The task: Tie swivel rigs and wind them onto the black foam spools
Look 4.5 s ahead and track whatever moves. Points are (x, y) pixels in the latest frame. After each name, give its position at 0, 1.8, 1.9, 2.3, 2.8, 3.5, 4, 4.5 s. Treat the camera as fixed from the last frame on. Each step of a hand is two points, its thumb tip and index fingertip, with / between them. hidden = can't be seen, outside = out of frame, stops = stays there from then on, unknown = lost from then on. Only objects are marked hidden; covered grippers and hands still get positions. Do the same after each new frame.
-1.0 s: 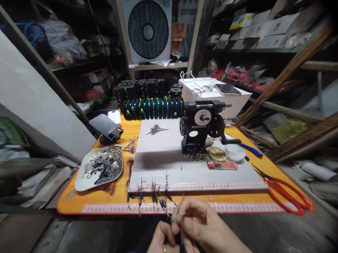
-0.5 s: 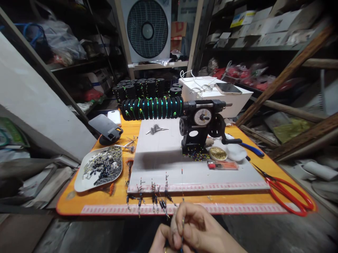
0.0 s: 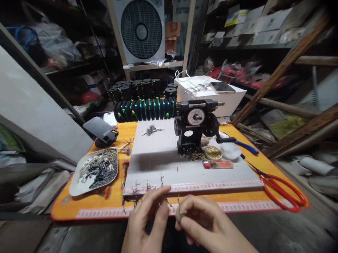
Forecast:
swivel rig on fishing line: (179, 209) (189, 220) (189, 220) (184, 222) (188, 202) hidden hidden hidden
right hand: (178, 219)/(181, 223) (182, 137)/(191, 157) (181, 137)/(186, 158) (197, 131)/(187, 136) (156, 100)/(160, 101) (154, 90)/(164, 106) (155, 94)/(162, 110) (152, 93)/(159, 100)

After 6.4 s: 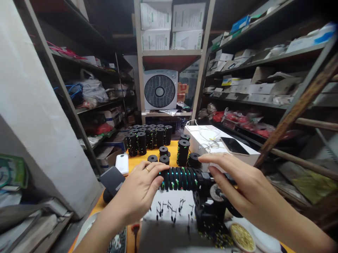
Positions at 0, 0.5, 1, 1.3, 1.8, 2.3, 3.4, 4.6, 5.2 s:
row of black foam spools on winder shaft: (174, 179) (170, 180) (168, 179) (166, 180) (167, 180) (166, 181) (166, 179) stops
left hand: (162, 177)/(170, 169) (167, 159)/(172, 165) (168, 153)/(174, 165) (158, 147)/(165, 153) (143, 202)/(146, 196) (145, 196)/(146, 193) (135, 181)/(133, 181) (141, 194)/(142, 195) (135, 189)/(140, 192)
right hand: (211, 169)/(200, 163) (206, 171)/(198, 165) (203, 174)/(194, 166) (184, 178)/(176, 164) (178, 191)/(175, 171) (178, 190)/(175, 172) (175, 164)/(185, 175) (175, 163)/(188, 176) (174, 163)/(189, 173)

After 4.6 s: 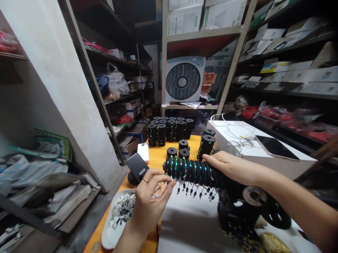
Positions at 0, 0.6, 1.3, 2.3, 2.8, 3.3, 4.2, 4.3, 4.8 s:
row of black foam spools on winder shaft: (191, 171) (192, 171) (192, 172) (198, 171) (191, 170) (195, 170) (200, 172) stops
left hand: (166, 181)/(169, 182) (161, 175)/(166, 179) (163, 172)/(161, 182) (176, 172)/(188, 163) (169, 149)/(186, 159) (172, 154)/(183, 161) (182, 177)/(189, 167) (181, 177)/(189, 167) (179, 174)/(190, 168)
right hand: (202, 157)/(216, 172) (201, 157)/(218, 169) (201, 156)/(217, 171) (210, 149)/(205, 153) (226, 175)/(215, 172) (260, 168)/(244, 163) outside outside outside

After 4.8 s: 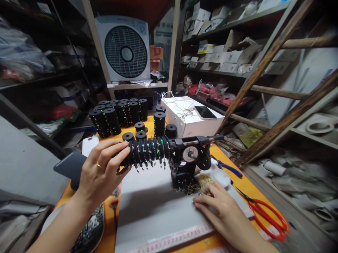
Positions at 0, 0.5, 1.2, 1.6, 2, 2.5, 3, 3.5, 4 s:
row of black foam spools on winder shaft: (145, 151) (144, 151) (138, 152) (135, 154) (127, 157) (126, 155) (127, 156) (125, 156) (130, 154)
left hand: (126, 160)/(130, 150) (125, 160)/(128, 146) (124, 165)/(128, 146) (126, 166)/(128, 148) (125, 166)/(123, 154) (123, 167)/(125, 148) (124, 166)/(126, 147) stops
right hand: (198, 201)/(194, 205) (190, 193)/(189, 197) (188, 187)/(181, 185) (141, 145)/(136, 145) (127, 150)/(125, 153) (129, 150)/(130, 157) (129, 150)/(132, 155) (133, 158)/(123, 168) (169, 173)/(143, 169)

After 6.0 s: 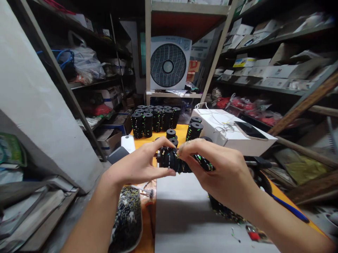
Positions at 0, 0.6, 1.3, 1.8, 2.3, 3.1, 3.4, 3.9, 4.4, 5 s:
row of black foam spools on winder shaft: (182, 161) (179, 160) (183, 160) (192, 162) (190, 162) (189, 161) (180, 160) (176, 161) (176, 161) (184, 160)
left hand: (175, 173)/(175, 153) (176, 175)/(174, 152) (175, 172)/(173, 152) (172, 175)/(173, 150) (165, 175)/(167, 151) stops
right hand: (187, 154)/(184, 162) (190, 163)/(180, 175) (180, 180)/(174, 174) (242, 244)/(245, 248) (242, 239)/(238, 241) (231, 220)/(222, 223) (174, 150)/(170, 152) (169, 150)/(165, 156) (175, 155)/(165, 162) (180, 185)/(165, 172)

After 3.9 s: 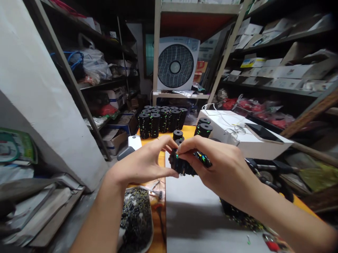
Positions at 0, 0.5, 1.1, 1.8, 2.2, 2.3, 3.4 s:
row of black foam spools on winder shaft: (192, 162) (192, 163) (200, 162) (206, 163) (201, 162) stops
left hand: (181, 174)/(180, 155) (180, 176)/(179, 154) (180, 175)/(180, 154) (183, 177)/(189, 152) (186, 179)/(194, 148) (193, 183)/(198, 147) (204, 177)/(205, 152)
right hand: (186, 151)/(183, 157) (192, 156)/(183, 163) (200, 188)/(182, 174) (251, 234)/(251, 246) (243, 175)/(242, 179) (235, 163)/(233, 168) (219, 159)/(217, 163)

